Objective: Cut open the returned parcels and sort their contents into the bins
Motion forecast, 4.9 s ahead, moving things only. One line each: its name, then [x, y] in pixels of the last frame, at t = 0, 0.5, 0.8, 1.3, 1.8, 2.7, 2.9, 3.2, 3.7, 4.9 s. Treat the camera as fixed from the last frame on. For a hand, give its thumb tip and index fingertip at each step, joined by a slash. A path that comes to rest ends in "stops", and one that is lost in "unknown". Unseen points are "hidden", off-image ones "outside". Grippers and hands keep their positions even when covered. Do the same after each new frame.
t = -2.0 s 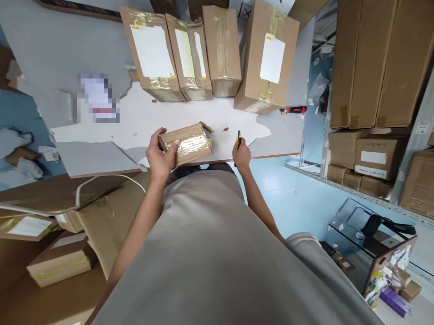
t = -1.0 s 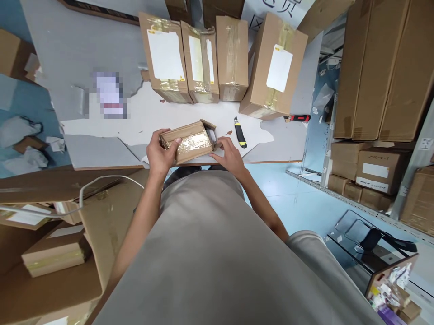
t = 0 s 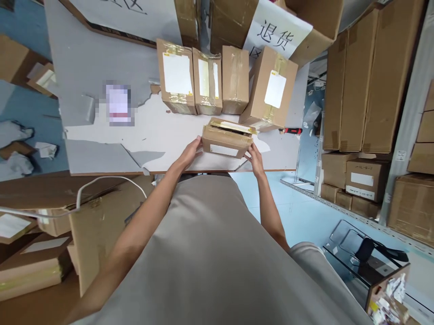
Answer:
small taped cardboard parcel: [227, 140] [188, 143] [187, 148] [189, 151] [189, 151] [189, 148] [191, 145] [191, 144] [191, 147] [146, 161]
green product box: hidden [188, 145] [188, 145] [188, 145] [188, 145] [188, 145] [192, 145] [191, 145] [193, 149] [176, 151]
left hand: [199, 132]/[205, 137] [158, 144]/[163, 151] [173, 160]/[164, 158] [180, 169]/[168, 149] [182, 168]/[198, 161] [176, 154]/[176, 138] [190, 152]/[187, 141] [198, 151]/[200, 151] [193, 147]/[195, 143] [169, 107]/[176, 98]
right hand: [249, 145]/[247, 138] [219, 143]/[214, 144] [208, 143]/[207, 137] [211, 133]/[213, 131] [196, 152]/[194, 149] [206, 158]/[203, 132] [205, 159]/[203, 132] [206, 158]/[204, 132] [206, 158]/[203, 136] [207, 154]/[202, 160]

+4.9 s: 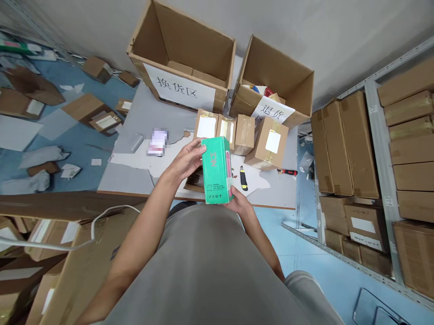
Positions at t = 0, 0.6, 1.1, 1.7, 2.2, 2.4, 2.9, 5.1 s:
green product box: [216, 170] [216, 159] [212, 161] [213, 156] [204, 163] [206, 160] [211, 86] hidden
left hand: [207, 147]/[209, 142] [207, 141]/[201, 137] [201, 138]/[200, 134] [207, 136]/[201, 133] unknown
right hand: [222, 181]/[216, 186] [215, 183]/[224, 167] [226, 176]/[219, 177] [215, 179]/[218, 167] [220, 180]/[215, 177] [217, 179]/[214, 174] [210, 107]/[214, 102] [273, 251]/[268, 251]

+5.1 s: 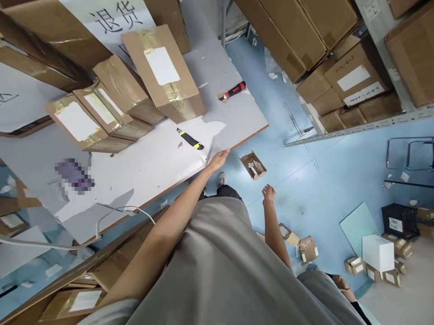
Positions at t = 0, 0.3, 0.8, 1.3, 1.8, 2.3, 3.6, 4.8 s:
cardboard parcel with large white label: [78, 124] [78, 124] [78, 124] [76, 126] [106, 152] [121, 183] [141, 167] [147, 171]
left hand: [230, 148]/[232, 153] [195, 151]/[200, 160] [106, 165]/[102, 159] [97, 155]/[94, 148] [123, 183]/[123, 177] [116, 206]/[119, 194] [122, 183]/[131, 182] [133, 193]/[132, 185]
right hand: [267, 178]/[265, 181] [235, 158]/[235, 161] [108, 125]/[121, 122] [105, 140]/[108, 139] [88, 131]/[85, 122] [139, 173]/[137, 165] [163, 166]/[168, 162] [170, 172]/[171, 164]

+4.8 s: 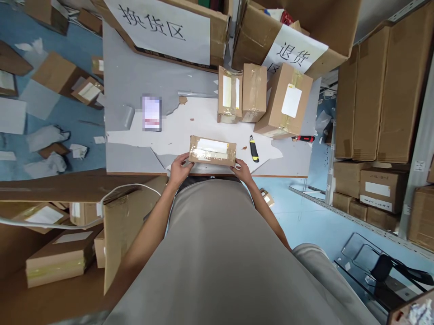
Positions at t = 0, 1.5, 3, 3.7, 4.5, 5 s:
yellow and black utility knife: [254, 149] [254, 149] [254, 149] [254, 149] [250, 148] [215, 149]
cardboard parcel with large white label: [212, 152] [214, 150] [214, 151] [214, 151] [221, 148] [223, 149]
narrow parcel with tape over label: [230, 95] [230, 95] [227, 94] [245, 94] stops
plain narrow taped parcel: [254, 91] [254, 91] [253, 92] [269, 91] stops
large parcel with white label: [288, 102] [288, 102] [285, 103] [298, 97] stops
left hand: [192, 162]/[192, 154] [193, 154]/[193, 150] [225, 111]/[215, 104] [233, 114]/[226, 107] [203, 151]/[202, 140] [204, 152]/[206, 144]
right hand: [229, 166]/[230, 158] [227, 164]/[228, 154] [288, 124]/[291, 124] [297, 129]/[299, 128] [249, 145]/[249, 143] [210, 153]/[210, 145]

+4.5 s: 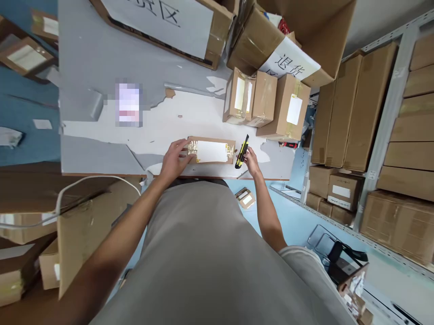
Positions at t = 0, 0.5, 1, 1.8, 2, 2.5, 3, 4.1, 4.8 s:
yellow and black utility knife: [241, 153] [207, 153] [204, 151] [249, 159] [251, 160] [256, 162] [243, 160] [236, 154] [206, 161]
cardboard parcel with large white label: [211, 151] [214, 151] [215, 150] [215, 155] [215, 156] [215, 156] [208, 154] [217, 152] [220, 151]
left hand: [193, 154]/[192, 142] [193, 155]/[196, 146] [194, 155]/[196, 145] [199, 155]/[198, 149] [201, 154]/[198, 149] [203, 155]/[199, 150] [192, 154]/[190, 147] [202, 142]/[202, 140] [202, 142]/[203, 140]
right hand: [241, 150]/[240, 147] [203, 157]/[201, 148] [206, 153]/[199, 148] [244, 158]/[238, 159] [250, 160]/[242, 161] [254, 164]/[247, 162] [239, 159]/[235, 159] [235, 156]/[236, 148] [205, 164]/[207, 153]

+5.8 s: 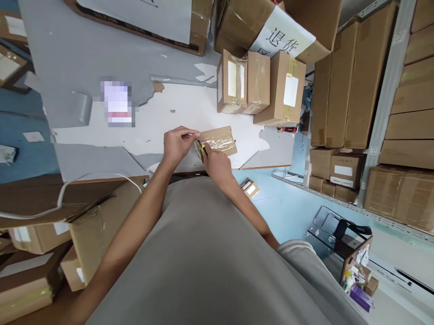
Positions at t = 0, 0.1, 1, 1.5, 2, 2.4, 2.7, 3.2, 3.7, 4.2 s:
yellow and black utility knife: [204, 150] [202, 150] [232, 152] [231, 146] [231, 155] [231, 147] [231, 147] [242, 154] [227, 153] [210, 153]
cardboard parcel with large white label: [217, 143] [217, 142] [210, 144] [210, 143] [210, 144] [211, 144] [210, 146] [206, 145] [202, 149] [210, 151]
left hand: [199, 134]/[199, 133] [197, 134]/[198, 133] [228, 145]/[228, 140] [227, 145]/[226, 137] [227, 147]/[227, 140] [228, 147]/[228, 139] [227, 147]/[228, 141] [218, 148]/[219, 142] [190, 151]/[179, 143] [192, 157]/[187, 148]
right hand: [205, 154]/[205, 145] [205, 154]/[204, 146] [233, 153]/[228, 147] [232, 148]/[227, 144] [234, 160]/[231, 155] [232, 151]/[230, 144] [235, 153]/[230, 149] [240, 157]/[237, 156] unknown

